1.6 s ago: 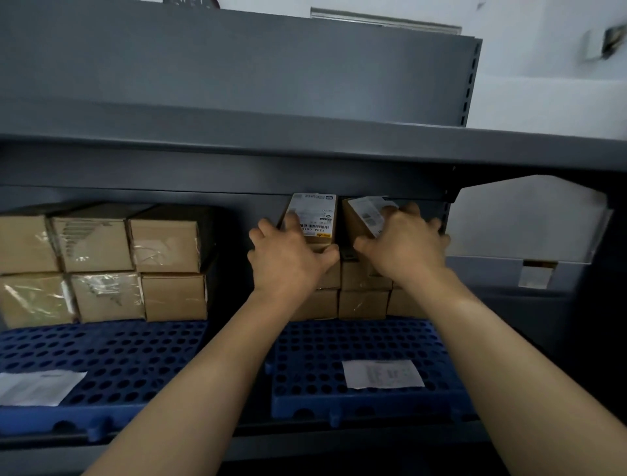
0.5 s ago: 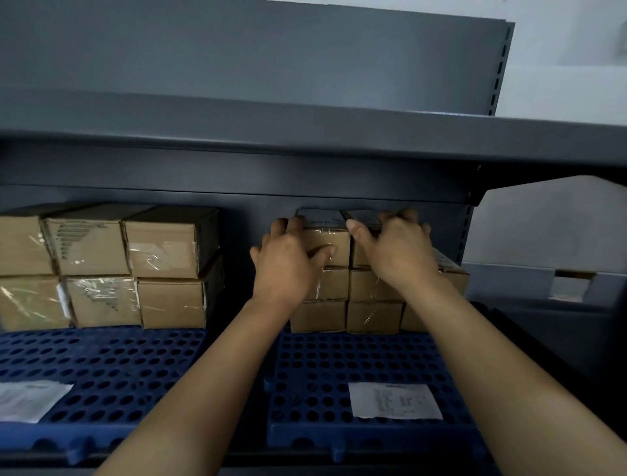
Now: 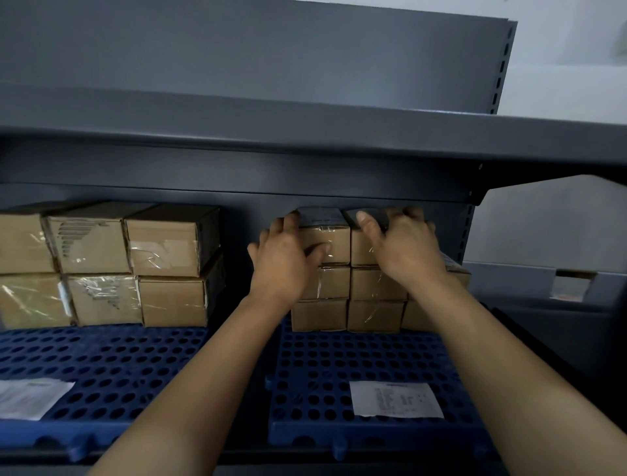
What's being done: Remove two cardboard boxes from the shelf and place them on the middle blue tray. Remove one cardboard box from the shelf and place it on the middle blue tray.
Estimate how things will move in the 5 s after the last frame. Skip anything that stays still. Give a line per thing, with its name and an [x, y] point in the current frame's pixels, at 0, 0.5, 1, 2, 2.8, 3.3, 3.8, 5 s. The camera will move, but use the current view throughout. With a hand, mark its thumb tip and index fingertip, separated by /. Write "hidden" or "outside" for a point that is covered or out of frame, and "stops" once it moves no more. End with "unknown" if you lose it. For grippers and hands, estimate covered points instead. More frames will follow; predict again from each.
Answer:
small cardboard box with white label: [322, 237] [316, 236] [322, 238] [316, 237] [311, 245] stops
left hand: [328, 241]/[299, 209] [325, 240]/[297, 210] [313, 250]/[317, 220] [315, 246]/[297, 210] [360, 276]/[374, 256] outside unknown
right hand: [361, 211]/[382, 216] [364, 213]/[381, 203] [368, 232]/[387, 218] [365, 226]/[387, 215] [414, 302]/[405, 300] outside unknown

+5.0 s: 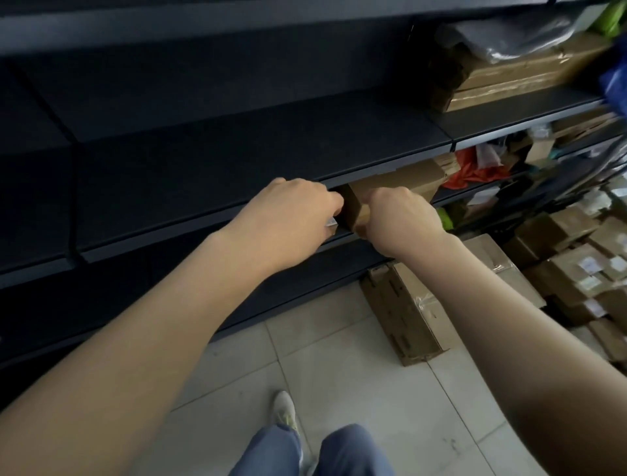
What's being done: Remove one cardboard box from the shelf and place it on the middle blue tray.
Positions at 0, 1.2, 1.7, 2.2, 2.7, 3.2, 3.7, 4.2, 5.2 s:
small cardboard box with white label: hidden [317, 218] [315, 220] [311, 234] [151, 205] hidden hidden hidden hidden
left hand: [337, 216]/[342, 203] [320, 243]/[319, 239] [311, 242]/[309, 239] [317, 228]/[315, 221] [187, 248]/[157, 227] unknown
right hand: [364, 222]/[366, 203] [315, 237]/[323, 216] [309, 233]/[324, 213] [303, 244]/[303, 216] [181, 240]/[124, 140] unknown

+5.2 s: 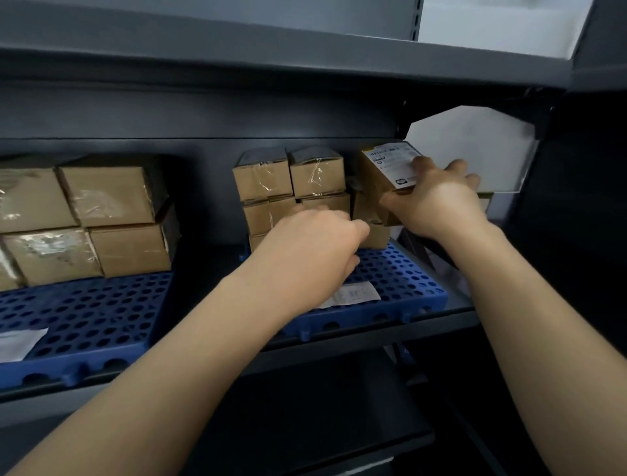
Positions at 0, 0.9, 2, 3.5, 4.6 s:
small cardboard box with white label: [263, 174] [263, 174] [263, 174] [267, 172] [275, 171]
small cardboard box with white label: [391, 179] [367, 164] stops
left hand: [365, 241]/[365, 227] [367, 211]/[364, 203] [364, 210]/[362, 203] [274, 198]/[246, 156] [278, 196]/[250, 147]
right hand: [383, 191]/[417, 160] [355, 161]/[379, 147] [363, 163]/[388, 136] [350, 166]/[375, 138] [354, 173]/[381, 146]

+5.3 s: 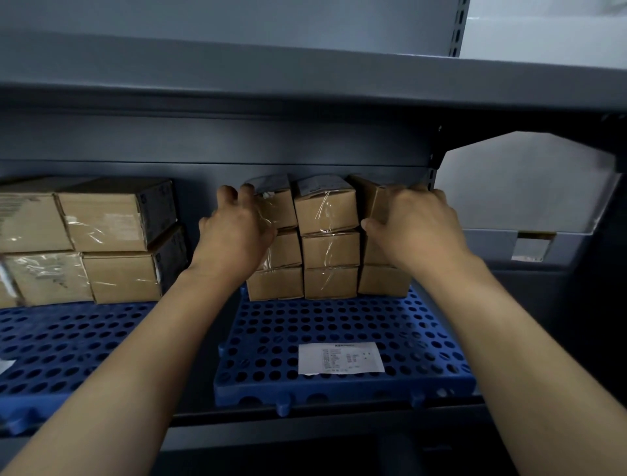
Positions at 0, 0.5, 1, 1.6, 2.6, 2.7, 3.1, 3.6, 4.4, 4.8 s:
left hand: [273, 228]/[252, 189] [248, 223]/[268, 186] [241, 218]/[257, 179] [253, 223]/[254, 180] [242, 222]/[262, 179] [244, 224]/[260, 181] [257, 223]/[255, 181] [258, 225]/[250, 182] [244, 214]/[242, 175] [249, 227]/[262, 201]
right hand: [363, 215]/[388, 194] [367, 211]/[402, 181] [365, 208]/[394, 181] [369, 212]/[395, 179] [369, 212]/[394, 183] [370, 211]/[394, 180] [361, 208]/[386, 183] [342, 202]/[358, 187] [319, 227]/[329, 222] [302, 257]/[317, 242]

